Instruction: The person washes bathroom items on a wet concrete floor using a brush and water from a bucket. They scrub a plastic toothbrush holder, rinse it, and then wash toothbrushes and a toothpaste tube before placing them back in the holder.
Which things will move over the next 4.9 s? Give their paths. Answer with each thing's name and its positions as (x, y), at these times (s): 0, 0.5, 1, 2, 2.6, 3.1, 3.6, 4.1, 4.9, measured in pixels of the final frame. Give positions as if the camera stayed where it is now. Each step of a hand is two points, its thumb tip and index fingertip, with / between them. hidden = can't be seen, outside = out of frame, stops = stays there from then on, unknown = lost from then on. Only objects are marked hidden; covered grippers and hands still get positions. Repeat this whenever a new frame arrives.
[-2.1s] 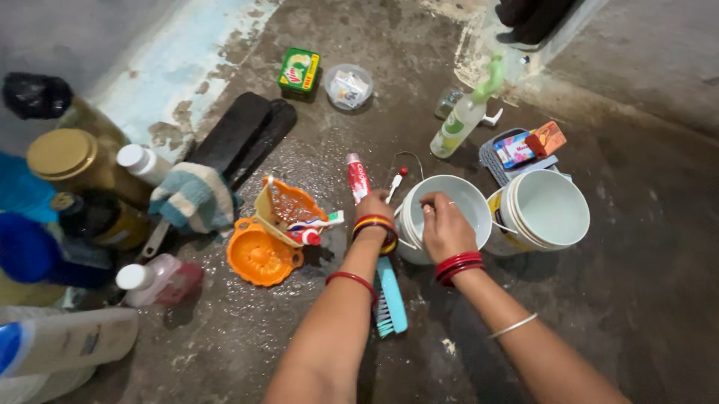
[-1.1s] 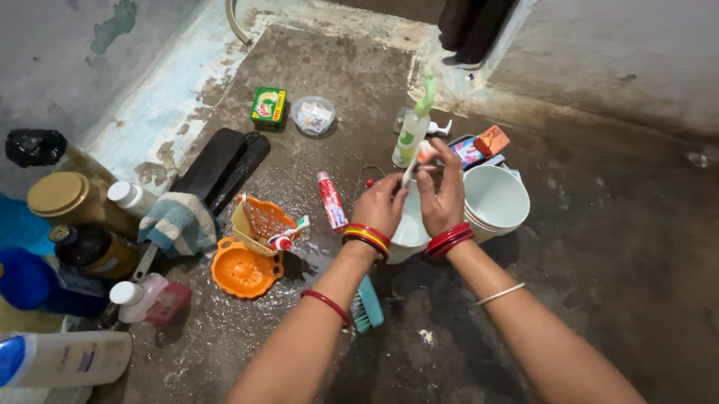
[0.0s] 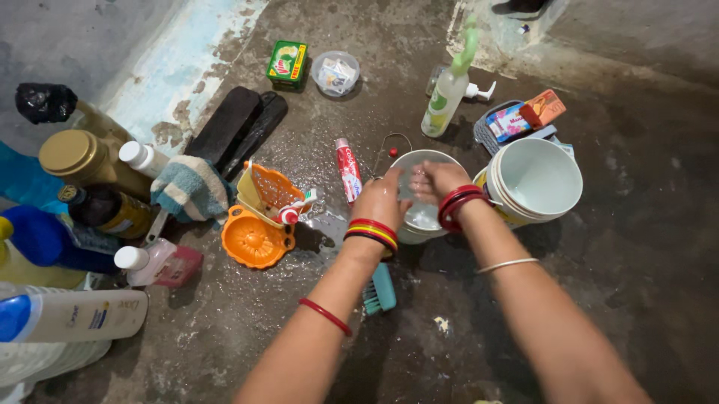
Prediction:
white toothbrush with orange bristles: (407, 192) (395, 197) (386, 185) (242, 182) stops
red Colgate toothpaste tube: (349, 172) (349, 172) (349, 172) (349, 172) (349, 172) (349, 172) (350, 165) (367, 151) (402, 185)
translucent plastic cap: (342, 144) (342, 144) (342, 144) (342, 144) (342, 144) (342, 144) (345, 144) (374, 117) hidden
left hand: (408, 206)/(397, 171) (399, 204)/(396, 158) (386, 196)/(390, 176) (228, 156)/(226, 145) (254, 167)/(261, 151) (374, 182)/(373, 174) (359, 187)/(340, 176) (359, 176)/(355, 175) (407, 212)/(397, 179)
right hand: (425, 161)/(412, 169) (424, 196)/(411, 175) (395, 204)/(391, 192) (294, 212)/(289, 184) (328, 201)/(323, 176) (402, 194)/(399, 167) (400, 194)/(404, 166) (404, 181)/(414, 160) (409, 208)/(412, 203)

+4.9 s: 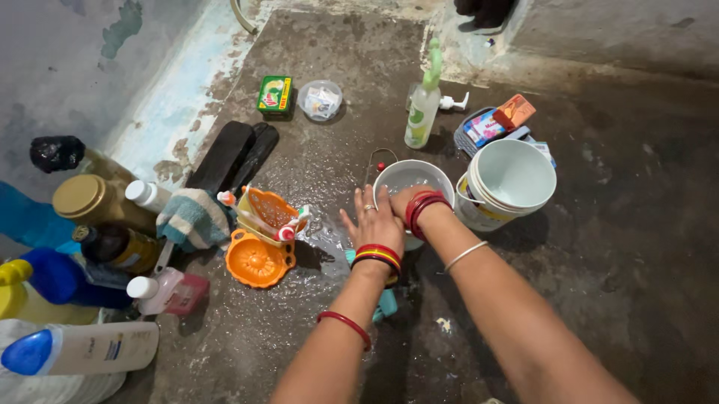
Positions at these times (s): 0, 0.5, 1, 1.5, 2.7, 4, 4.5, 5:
red Colgate toothpaste tube: (384, 194) (407, 212) (411, 188) (257, 192) (247, 223) stops
U-shaped metal tongue cleaner: (382, 150) (382, 150) (382, 150) (382, 150) (382, 154) (400, 157) (425, 220) (415, 205)
translucent plastic cap: hidden hidden (389, 173) (240, 169) (234, 215) stops
left hand: (392, 217)/(379, 188) (395, 218)/(378, 186) (398, 185)/(390, 166) (240, 178)/(243, 158) (371, 186)/(377, 176) (352, 151)/(350, 151) (383, 212)/(375, 196) (382, 211)/(373, 208)
right hand: (396, 215)/(398, 210) (425, 215)/(426, 201) (422, 200)/(419, 179) (344, 218)/(334, 194) (400, 206)/(398, 195) (414, 169)/(439, 139) (417, 203)/(421, 203) (408, 207)/(401, 200)

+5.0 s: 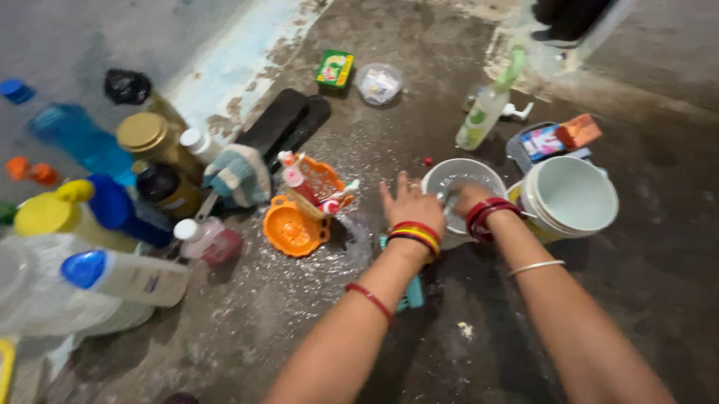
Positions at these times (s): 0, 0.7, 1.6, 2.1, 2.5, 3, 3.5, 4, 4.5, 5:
red Colgate toothpaste tube: (302, 189) (302, 189) (302, 189) (292, 173) (384, 181) (463, 222) (481, 230) (489, 231) (495, 201) (492, 177)
U-shaped metal tongue cleaner: (466, 208) (455, 184) (320, 155) hidden hidden hidden hidden hidden hidden hidden
translucent plastic cap: (293, 176) (293, 176) (293, 176) (295, 157) (376, 137) (440, 182) (451, 209) (426, 200) hidden hidden
left hand: (440, 201)/(429, 197) (451, 195)/(445, 189) (316, 192)/(292, 170) (308, 166)/(288, 153) (380, 148)/(381, 126) (438, 183)/(450, 176) (453, 207)/(445, 202) (434, 185)/(431, 207) (414, 163)/(418, 171) (431, 151)/(433, 139)
right hand: (456, 206)/(449, 197) (470, 182)/(466, 170) (333, 175)/(341, 169) (324, 197)/(321, 157) (383, 182)/(379, 163) (450, 225)/(451, 218) (473, 246)/(487, 228) (486, 246)/(495, 230) (472, 210)/(489, 205) (475, 183)/(483, 174)

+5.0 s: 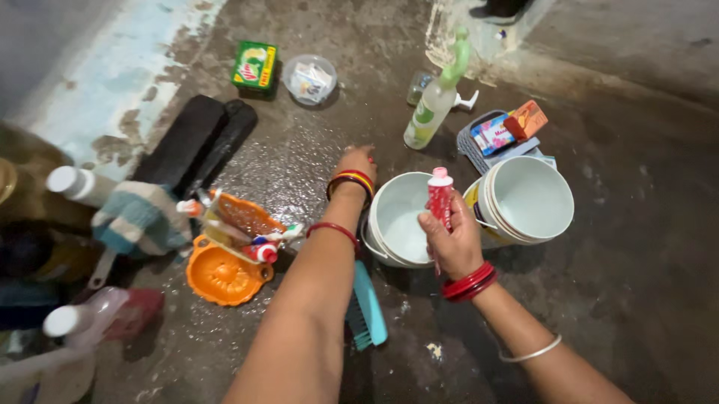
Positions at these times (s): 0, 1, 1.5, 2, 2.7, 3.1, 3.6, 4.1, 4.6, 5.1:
red Colgate toothpaste tube: (440, 205) (416, 224) (406, 241) (405, 256) (409, 266) (396, 268) (390, 261) (372, 258) (364, 275) (364, 281)
small red cap: (371, 160) (395, 196) (373, 221) (369, 244) (365, 269) (355, 279) (345, 272) (317, 276) (257, 357) outside
left hand: (371, 165)/(371, 150) (385, 187)/(395, 191) (370, 202)/(370, 209) (368, 220)/(370, 210) (365, 235)/(374, 211) (357, 231)/(365, 218) (346, 214)/(351, 202) (334, 212)/(342, 190) (325, 212)/(336, 189) (308, 256)/(297, 252)
right hand: (423, 216)/(430, 200) (396, 239)/(415, 215) (387, 269)/(419, 229) (382, 284)/(411, 245) (381, 296)/(408, 247) (371, 299)/(396, 256) (364, 292)/(384, 241) (365, 250)/(362, 236) (354, 237)/(340, 240) (349, 260)/(345, 254)

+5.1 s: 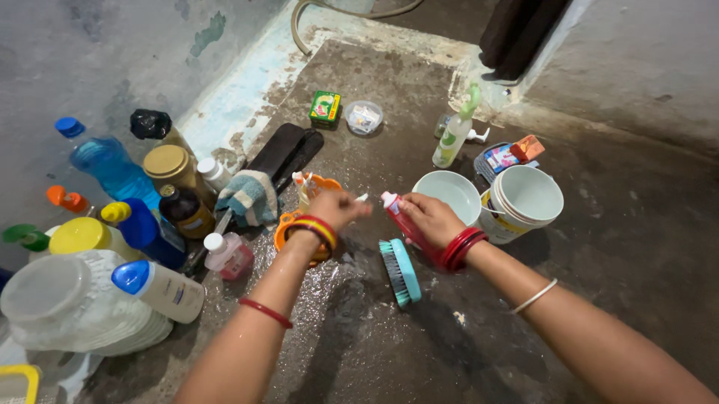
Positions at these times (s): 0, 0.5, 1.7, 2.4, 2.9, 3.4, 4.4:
red Colgate toothpaste tube: (409, 224) (396, 224) (392, 221) (398, 219) (398, 225) (405, 237) (330, 193)
small red cap: (334, 238) (312, 267) stops
left hand: (368, 211)/(358, 212) (339, 206)/(345, 200) (371, 214)/(377, 206) (374, 213)/(385, 196) (377, 199)/(382, 195) (381, 197)/(387, 197) (323, 187)/(332, 179)
right hand: (400, 206)/(395, 208) (385, 221)/(383, 214) (382, 229)/(384, 214) (387, 224)/(389, 212) (387, 216)/(385, 212) (393, 209)/(388, 225) (370, 190)/(361, 194)

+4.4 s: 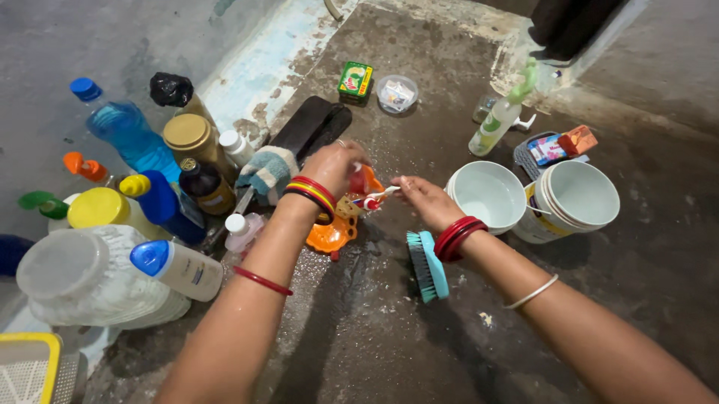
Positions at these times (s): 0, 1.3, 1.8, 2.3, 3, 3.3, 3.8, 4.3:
red Colgate toothpaste tube: (358, 180) (337, 168) stops
small red cap: (334, 256) (334, 256) (332, 244) (344, 222) (364, 183) (374, 198) (385, 217) (385, 217)
orange and beige toothbrush holder: (346, 209) (346, 209) (346, 209) (346, 209) (327, 182) (326, 183) (327, 178) (325, 176)
left hand: (355, 175)/(365, 167) (298, 203)/(314, 178) (311, 233)/(325, 226) (348, 247)/(361, 242) (330, 183)/(340, 149) (320, 172)/(325, 126) (317, 162)/(327, 153) (312, 169)/(321, 140)
right hand: (405, 181)/(393, 183) (343, 223)/(347, 205) (326, 250)/(338, 244) (370, 243)/(372, 237) (359, 188)/(371, 160) (343, 188)/(369, 149) (377, 236)/(390, 217) (389, 233)/(393, 226)

